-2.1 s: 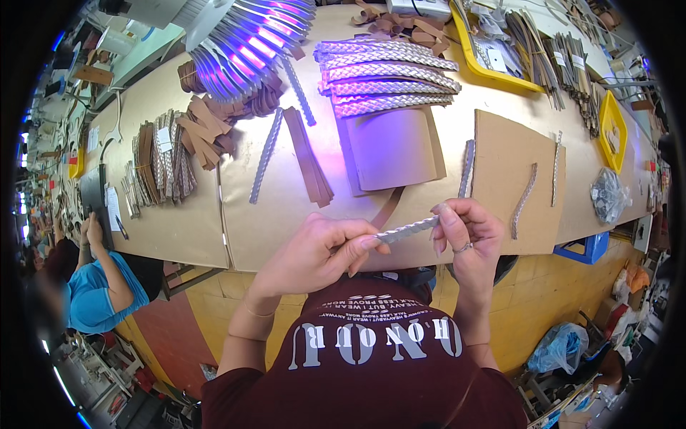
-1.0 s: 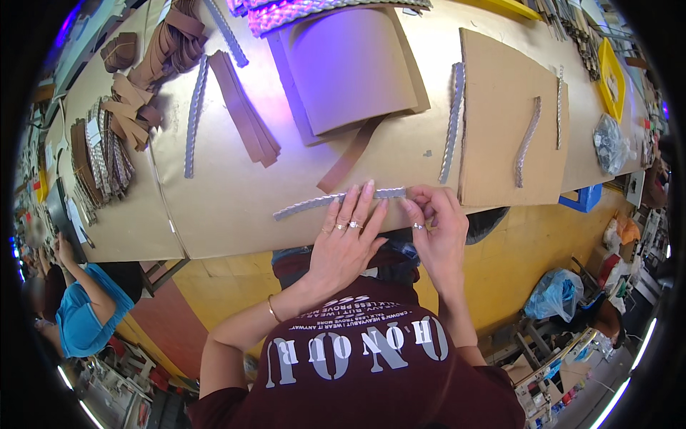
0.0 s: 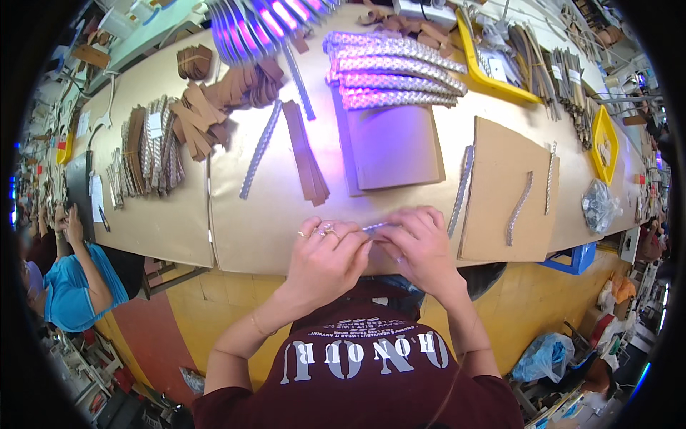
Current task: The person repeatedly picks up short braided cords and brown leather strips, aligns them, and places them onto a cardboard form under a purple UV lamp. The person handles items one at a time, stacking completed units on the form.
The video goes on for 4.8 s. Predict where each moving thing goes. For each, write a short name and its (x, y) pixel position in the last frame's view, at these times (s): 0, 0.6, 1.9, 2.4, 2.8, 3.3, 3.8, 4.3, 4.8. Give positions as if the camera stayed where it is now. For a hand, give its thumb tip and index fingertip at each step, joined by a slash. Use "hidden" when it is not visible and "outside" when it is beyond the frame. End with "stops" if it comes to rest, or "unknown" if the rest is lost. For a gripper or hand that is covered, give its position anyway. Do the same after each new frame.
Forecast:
silver braided cord: (372, 227) (372, 227) (372, 227) (372, 227) (372, 227) (372, 227) (395, 224) (415, 182) (368, 135)
brown leather strip: (381, 194) (417, 154) (431, 215) (420, 249) (421, 208) (403, 146) stops
left hand: (364, 243)/(362, 237) (363, 154)/(372, 139) (421, 219)/(428, 216) (425, 244)/(427, 242) (402, 187)/(404, 179) (372, 147)/(373, 150) (335, 250)/(332, 240) (361, 188)/(372, 165) (351, 144)/(364, 126)
right hand: (385, 245)/(377, 224) (462, 161)/(453, 140) (426, 237)/(432, 249) (420, 262)/(425, 270) (429, 224)/(418, 201) (434, 138)/(439, 139) (343, 253)/(343, 234) (428, 196)/(419, 192) (400, 145)/(392, 121)

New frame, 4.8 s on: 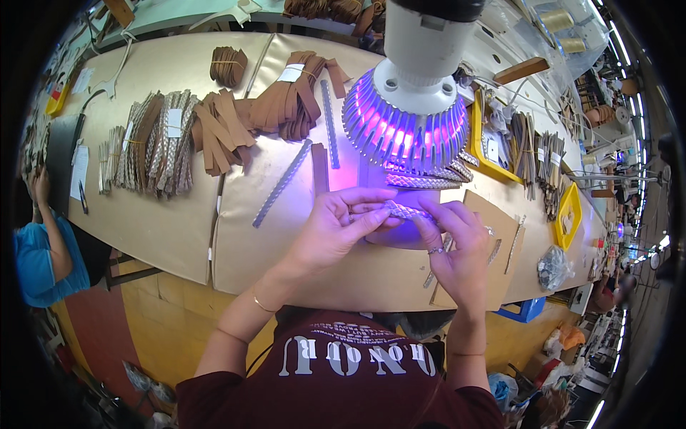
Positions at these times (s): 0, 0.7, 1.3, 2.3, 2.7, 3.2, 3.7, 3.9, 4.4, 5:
silver braided cord: (405, 211) (448, 201) (448, 232) (423, 217) (423, 216) (423, 216) (425, 217) (428, 218) (430, 221) (423, 218)
left hand: (384, 211)/(393, 194) (382, 223)/(409, 220) (395, 229)/(408, 227) (403, 254)/(402, 223) (403, 255)/(403, 223) (403, 255)/(403, 224) (406, 254)/(400, 213) (405, 251)/(400, 212) (390, 249)/(389, 213) (378, 249)/(376, 213)
right hand: (422, 221)/(421, 201) (483, 178)/(531, 158) (497, 220)/(539, 208) (425, 216)/(439, 205) (427, 215)/(443, 204) (425, 216)/(442, 203) (425, 214)/(441, 201) (432, 217)/(445, 207) (441, 221)/(452, 224) (426, 215)/(444, 221)

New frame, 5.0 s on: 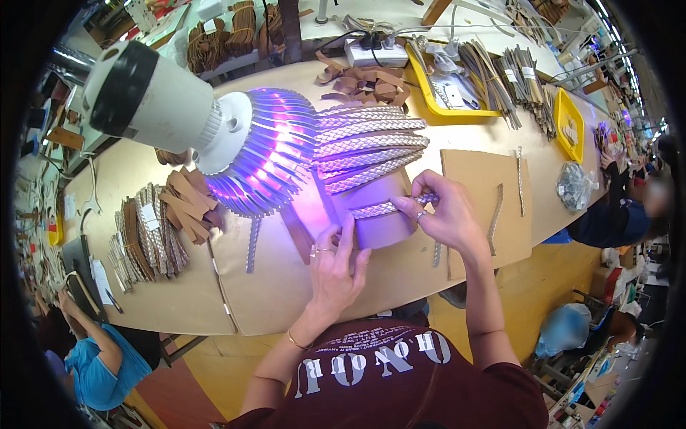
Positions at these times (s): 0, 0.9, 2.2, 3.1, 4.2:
left hand: (365, 251)/(348, 219) (394, 255)/(372, 218) (394, 264)/(361, 219) (398, 263)/(370, 217) (395, 265)/(369, 221)
right hand: (394, 202)/(419, 198) (403, 200)/(413, 187) (396, 203)/(402, 179) (400, 198)/(414, 176) (406, 199)/(423, 183)

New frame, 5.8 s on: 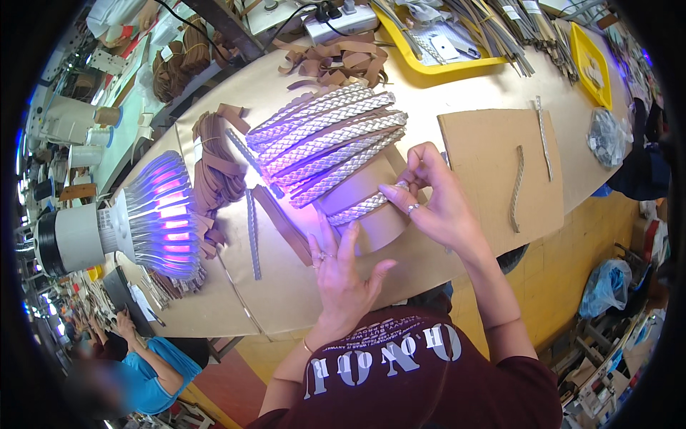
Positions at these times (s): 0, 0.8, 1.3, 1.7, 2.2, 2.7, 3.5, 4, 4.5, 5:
silver braided cord: (371, 204) (377, 202) (370, 207) (380, 208) (376, 165) (340, 173) stops
brown leather strip: (282, 225) (282, 225) (282, 225) (282, 225) (282, 225) (282, 225) (296, 231) (312, 252) (342, 288) (354, 217)
left hand: (392, 261)/(349, 221) (407, 252)/(366, 206) (409, 248)/(366, 209) (412, 247)/(375, 215) (420, 218)/(362, 164) (318, 257)/(307, 249) (182, 274)/(191, 254) (295, 351)/(293, 342) (313, 282)/(323, 266) (313, 226)/(315, 223)
right hand: (386, 191)/(408, 172) (392, 187)/(399, 197) (384, 191)/(394, 199) (401, 184)/(400, 186) (416, 120)/(412, 131) (427, 173)/(436, 164) (330, 274)/(332, 252) (304, 326)/(300, 290) (354, 291)/(360, 285) (387, 198)/(400, 187)

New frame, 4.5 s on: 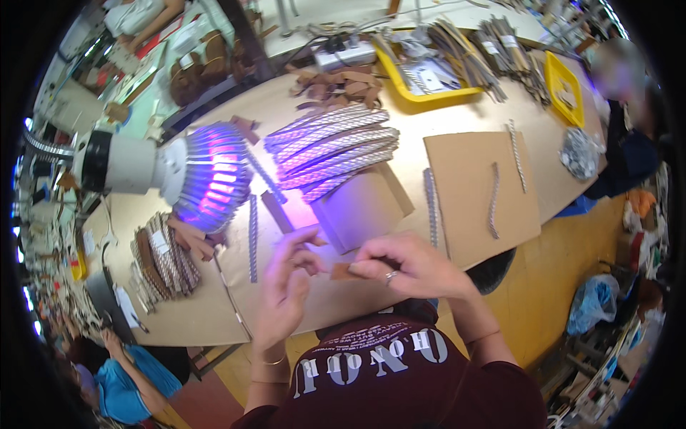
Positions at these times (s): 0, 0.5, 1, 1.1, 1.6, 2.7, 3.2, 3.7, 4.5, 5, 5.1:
brown leather strip: (345, 270) (352, 217) (360, 204) stops
silver braided cord: (494, 201) (494, 201) (494, 201) (492, 192) (386, 233) (287, 265) (297, 222) (280, 238) (364, 280) (349, 272) (350, 272)
left hand: (318, 264)/(327, 253) (314, 227)/(315, 226) (309, 221)/(311, 221) (305, 220)/(304, 215) (361, 241)/(355, 212) (232, 222)/(228, 229) (250, 217)/(258, 185) (253, 233)/(242, 207) (351, 292)/(356, 269) (373, 286)/(383, 266) (378, 291)/(384, 271)
right hand: (355, 274)/(359, 274) (382, 198)/(392, 192) (482, 191)/(492, 191) (486, 203)/(497, 201) (415, 260)/(411, 251) (364, 272)/(341, 263) (370, 236)/(353, 223) (361, 264)/(357, 235) (388, 290)/(384, 278) (403, 271)/(409, 263) (403, 269)/(408, 261)

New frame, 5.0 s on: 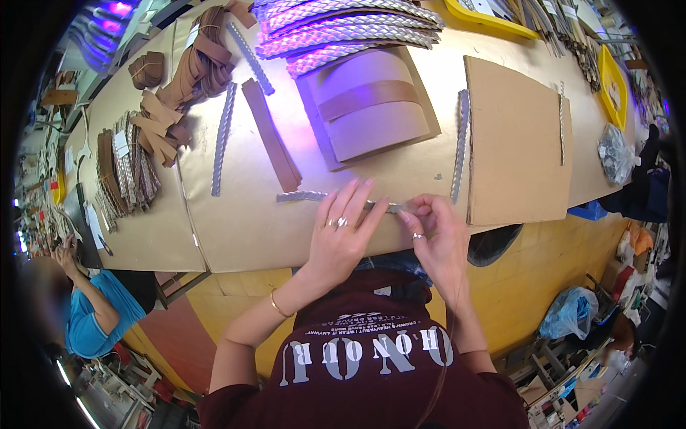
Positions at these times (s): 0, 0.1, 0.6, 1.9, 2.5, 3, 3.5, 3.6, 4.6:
left hand: (365, 224)/(384, 200) (371, 233)/(384, 207) (381, 244)/(392, 214) (381, 246)/(372, 212) (374, 244)/(363, 209) (374, 247)/(369, 211) (378, 249)/(350, 219) (380, 249)/(346, 219) (383, 244)/(358, 203)
right hand: (408, 212)/(417, 205) (409, 210)/(418, 202) (406, 212)/(413, 207) (353, 215)/(360, 201) (383, 204)/(394, 197) (369, 207)/(372, 198) (381, 210)/(401, 206) (385, 208)/(405, 203) (385, 202)/(405, 190)

